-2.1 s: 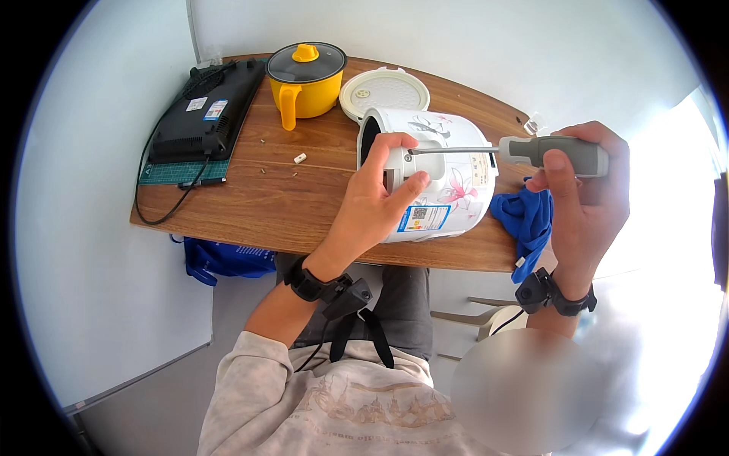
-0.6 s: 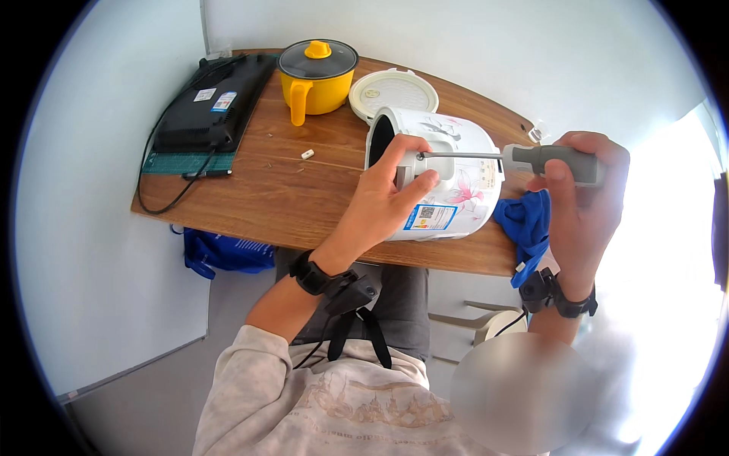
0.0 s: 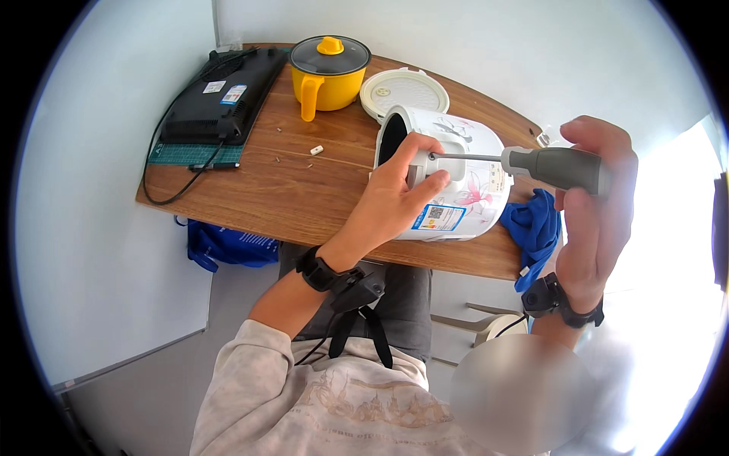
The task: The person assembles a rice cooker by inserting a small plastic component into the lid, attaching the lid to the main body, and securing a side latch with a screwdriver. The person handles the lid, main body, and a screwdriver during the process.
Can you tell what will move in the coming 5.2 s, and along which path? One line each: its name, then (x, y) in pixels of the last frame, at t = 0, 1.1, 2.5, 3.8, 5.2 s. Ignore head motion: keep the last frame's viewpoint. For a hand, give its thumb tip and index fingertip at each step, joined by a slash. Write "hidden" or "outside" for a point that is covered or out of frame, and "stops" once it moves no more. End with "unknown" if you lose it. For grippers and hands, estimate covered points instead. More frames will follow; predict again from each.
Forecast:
gray-handled screwdriver: (527, 163) (518, 151) (535, 181) (532, 176) (519, 213)
right hand: (567, 176)/(578, 132) (513, 159)/(562, 117) (560, 175)/(586, 172) (567, 165)/(575, 168) (540, 226)/(563, 224)

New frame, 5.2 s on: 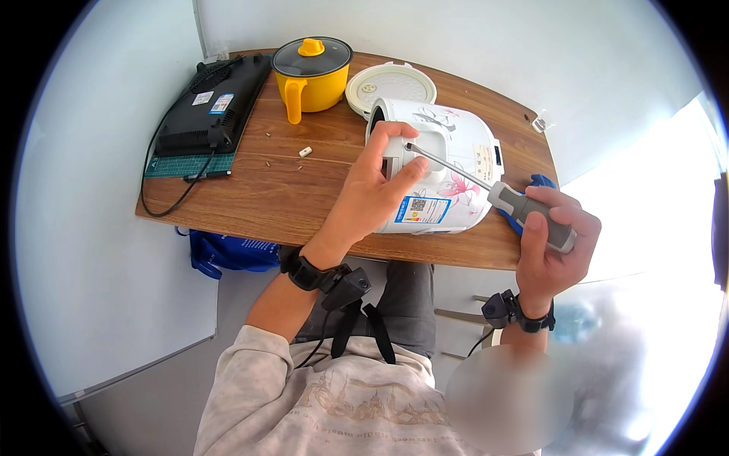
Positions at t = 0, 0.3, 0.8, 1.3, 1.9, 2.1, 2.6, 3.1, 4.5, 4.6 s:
gray-handled screwdriver: (506, 199) (510, 202) (508, 197) (552, 152) hidden hidden hidden hidden hidden hidden
white plastic latch cover: (423, 156) (422, 156) (422, 156) (421, 152) (424, 153) (426, 152) (433, 141) (433, 136) stops
small metal screw: (409, 147) (409, 148) (407, 150) (410, 145) (410, 145) (410, 145) (410, 145) (410, 145) (437, 129) (436, 128)
left hand: (425, 165)/(414, 136) (427, 166)/(415, 137) (426, 173)/(412, 137) (413, 156)/(404, 112) (414, 157)/(410, 124) (416, 156)/(405, 119) (424, 147)/(410, 124) (422, 133)/(417, 118) (424, 140)/(419, 130) (424, 139)/(420, 130)
right hand: (529, 212)/(554, 208) (529, 212)/(558, 215) (532, 200)/(553, 203) (533, 142)/(527, 107) (408, 186)/(417, 123) (410, 185)/(419, 122) (411, 173)/(430, 113) (407, 170)/(433, 108) (407, 161)/(438, 105) (407, 161)/(439, 104)

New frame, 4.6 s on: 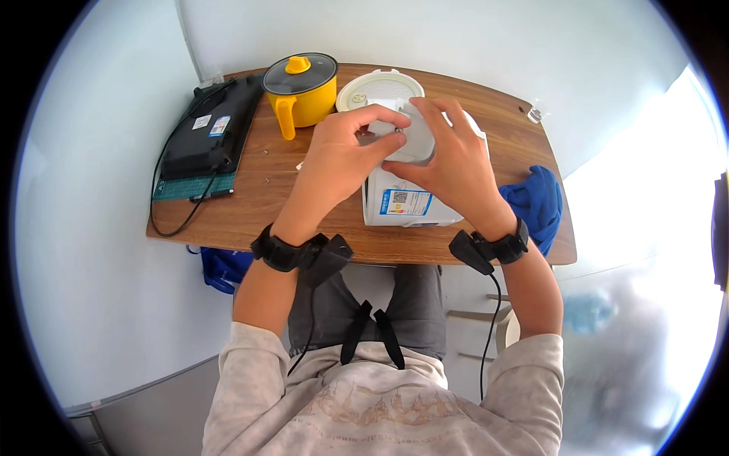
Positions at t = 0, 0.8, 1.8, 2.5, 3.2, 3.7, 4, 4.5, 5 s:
white floral rice cooker body: (421, 166) (417, 162) (409, 163) (409, 159) (408, 158) (421, 158) stops
white plastic latch cover: (415, 135) (416, 134) (416, 135) (424, 118) (429, 115) (434, 106) (423, 104) stops
small metal screw: (399, 130) hidden (266, 180) hidden hidden hidden hidden hidden hidden
left hand: (404, 141)/(400, 133) (400, 128)/(393, 121) (262, 172)/(263, 165) (300, 171)/(299, 170) (368, 149)/(372, 137) (383, 138)/(386, 128) (385, 137)/(388, 129) (379, 140)/(387, 132) (377, 140)/(384, 123)
right hand: (393, 165)/(416, 106) (393, 161)/(416, 103) (396, 168)/(416, 108) (405, 153)/(424, 97) (413, 143)/(428, 92) (415, 130)/(428, 91) stops

